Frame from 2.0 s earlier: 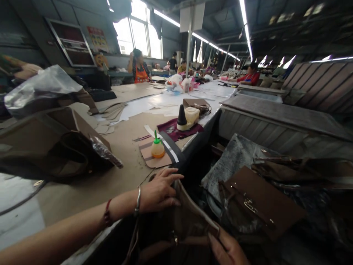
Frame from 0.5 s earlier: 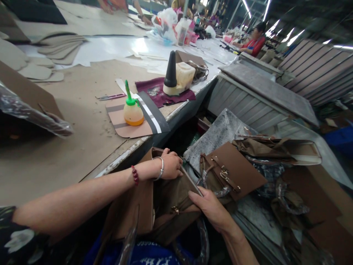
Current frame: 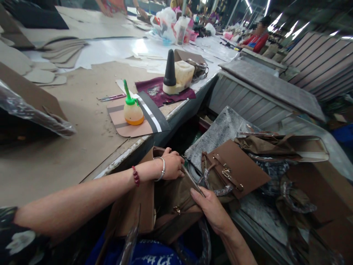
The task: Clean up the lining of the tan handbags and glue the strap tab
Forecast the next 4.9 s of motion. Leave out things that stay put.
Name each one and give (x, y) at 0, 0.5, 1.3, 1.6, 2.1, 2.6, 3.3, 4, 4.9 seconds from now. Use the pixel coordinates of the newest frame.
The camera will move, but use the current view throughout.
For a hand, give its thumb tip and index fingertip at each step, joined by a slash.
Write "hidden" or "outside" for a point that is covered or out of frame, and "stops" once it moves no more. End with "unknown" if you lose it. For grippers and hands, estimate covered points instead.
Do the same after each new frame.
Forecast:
tan handbag with olive lining: (164, 206) (159, 204) (162, 209) (165, 206) (159, 160) (166, 180) (159, 206) stops
left hand: (183, 175)/(177, 174) (176, 170)/(170, 171) (176, 170)/(170, 170) (176, 171)/(171, 172) (177, 168)/(173, 170) (176, 171)/(172, 170) (169, 164)/(169, 164) (171, 163)/(169, 163) (170, 160)/(169, 161)
right hand: (192, 189)/(184, 189) (190, 196)/(182, 191) (192, 199)/(183, 198) (193, 197)/(185, 201) unknown

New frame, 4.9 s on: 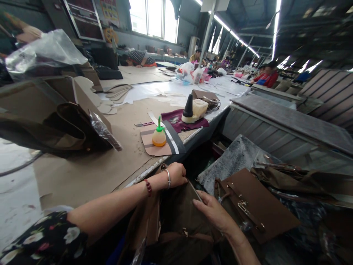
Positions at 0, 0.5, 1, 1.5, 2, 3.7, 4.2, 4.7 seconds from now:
tan handbag with olive lining: (174, 222) (174, 194) (172, 218) (171, 224) (172, 222) hidden (192, 205) (176, 241)
left hand: (185, 180)/(184, 181) (183, 180)/(183, 181) (179, 181)/(177, 182) (175, 181)/(171, 184) (175, 177)/(172, 179) unknown
right hand: (194, 201)/(188, 196) (186, 184)/(183, 189) (183, 185)/(182, 190) stops

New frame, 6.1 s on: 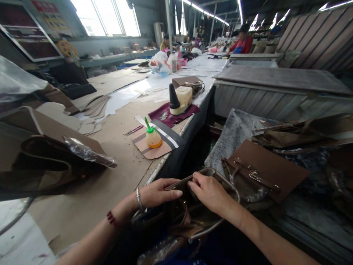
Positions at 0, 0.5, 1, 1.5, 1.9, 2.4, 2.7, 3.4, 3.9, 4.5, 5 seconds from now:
tan handbag with olive lining: (185, 213) (189, 209) (185, 203) (185, 203) (179, 204) (180, 202) (178, 203) (178, 206) (179, 202) (183, 204) (182, 206)
left hand: (181, 194)/(187, 185) (179, 187)/(184, 184) (175, 182)/(179, 179) (175, 179)/(179, 182) (179, 184)/(181, 185) (180, 181)/(177, 186) (180, 182)/(178, 187) (181, 184)/(177, 189) (190, 180)/(186, 185) stops
right hand: (192, 181)/(196, 187) (190, 184)/(194, 185) (188, 177)/(190, 178) (187, 175)/(189, 177) (183, 175)/(188, 177) (190, 174)/(193, 175) (190, 173)/(194, 174) (189, 173)/(189, 169) (188, 174)/(189, 175) (195, 172)/(193, 168) (195, 172)/(193, 170)

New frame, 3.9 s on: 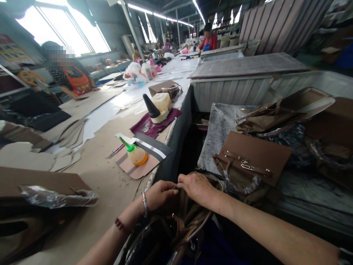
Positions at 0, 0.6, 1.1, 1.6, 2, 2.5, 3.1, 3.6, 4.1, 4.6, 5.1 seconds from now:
tan handbag with olive lining: (174, 221) (179, 222) (178, 224) (178, 220) (182, 220) (189, 228) (180, 226) (175, 222) (175, 222) (184, 222) (190, 227)
left hand: (181, 193)/(179, 198) (181, 193)/(179, 198) (181, 194)/(179, 199) (183, 195)/(179, 200) (188, 185)/(187, 191) (186, 192)/(192, 189) (184, 193)/(189, 191) (185, 194)/(189, 192) (183, 195)/(186, 195) (191, 187)/(193, 191) (190, 182)/(195, 182)
right hand: (179, 185)/(181, 185) (186, 181)/(183, 176) (186, 181)/(184, 179) (185, 180)/(187, 182) (190, 182)/(190, 178) (203, 188)/(204, 187) (192, 187)/(191, 181) (189, 182)/(191, 181) (189, 181)/(191, 175) (201, 190)/(199, 178) (208, 189)/(203, 183)

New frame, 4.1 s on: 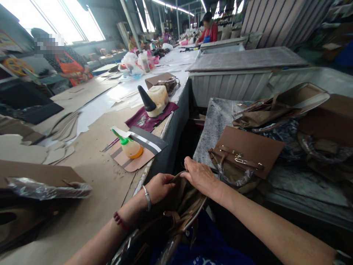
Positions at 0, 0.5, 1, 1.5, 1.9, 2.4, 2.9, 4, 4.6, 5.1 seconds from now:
tan handbag with olive lining: (168, 212) (177, 212) (182, 216) (178, 211) (195, 198) (193, 202) (180, 204) (184, 200) (182, 201) (184, 198)
left hand: (176, 187)/(180, 187) (185, 179)/(186, 183) (184, 175)/(190, 175) (174, 173)/(181, 172) (156, 164)/(165, 163) (168, 175)/(175, 173) (162, 174)/(170, 173) (164, 175)/(172, 172) stops
right hand: (183, 174)/(185, 168) (194, 183)/(193, 171) (201, 182)/(197, 176) unknown

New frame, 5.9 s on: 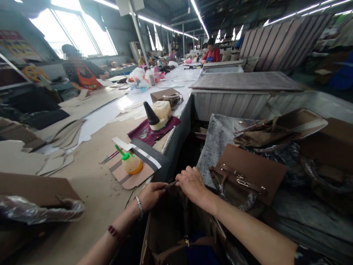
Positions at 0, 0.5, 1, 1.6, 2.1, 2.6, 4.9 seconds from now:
tan handbag with olive lining: (183, 230) (189, 223) (191, 226) (185, 235) (186, 232) (186, 227) (166, 232)
left hand: (169, 192)/(174, 191) (166, 191)/(172, 191) (160, 187)/(166, 184) (156, 193)/(167, 186) (158, 191)/(168, 184) (161, 192)/(169, 187) (150, 225)/(153, 223)
right hand: (176, 183)/(178, 184) (188, 189)/(186, 186) (184, 197)/(190, 203) (182, 203)/(174, 195) (174, 200)/(180, 199) (175, 192)/(174, 194) unknown

